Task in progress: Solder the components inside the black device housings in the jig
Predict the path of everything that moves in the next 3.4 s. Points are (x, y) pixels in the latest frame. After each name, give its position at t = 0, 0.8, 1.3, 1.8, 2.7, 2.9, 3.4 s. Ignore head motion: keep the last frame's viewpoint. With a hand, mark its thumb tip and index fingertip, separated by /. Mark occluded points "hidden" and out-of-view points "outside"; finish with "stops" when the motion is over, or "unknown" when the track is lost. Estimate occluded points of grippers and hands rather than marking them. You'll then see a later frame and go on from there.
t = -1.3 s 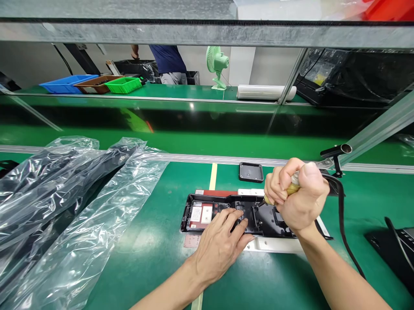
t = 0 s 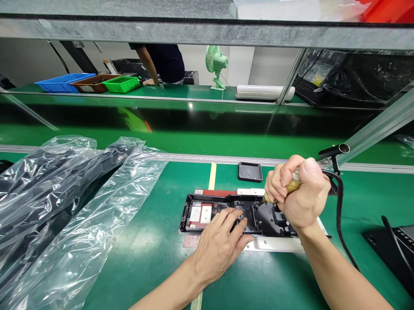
yellow-handled soldering iron: (289, 186) (291, 186) (296, 183) (338, 164) (376, 147) stops
left hand: (250, 235)/(248, 220) (250, 236)/(248, 221) (250, 235)/(247, 221) (248, 235)/(248, 221) (245, 236)/(249, 222) (244, 235)/(250, 223) (185, 202)/(191, 184)
right hand: (311, 152)/(289, 185) (304, 155)/(290, 187) (325, 142)/(305, 176) unknown

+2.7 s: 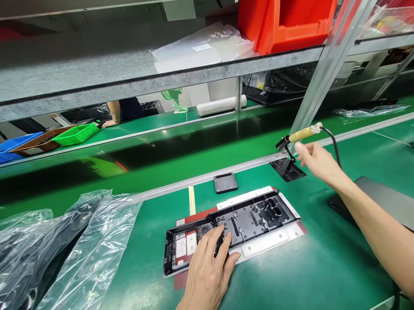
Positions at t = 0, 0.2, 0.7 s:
left hand: (231, 251)/(231, 235) (229, 250)/(231, 236) (154, 244)/(156, 223)
right hand: (291, 154)/(296, 166) (271, 196)/(275, 199) (273, 204)/(270, 199)

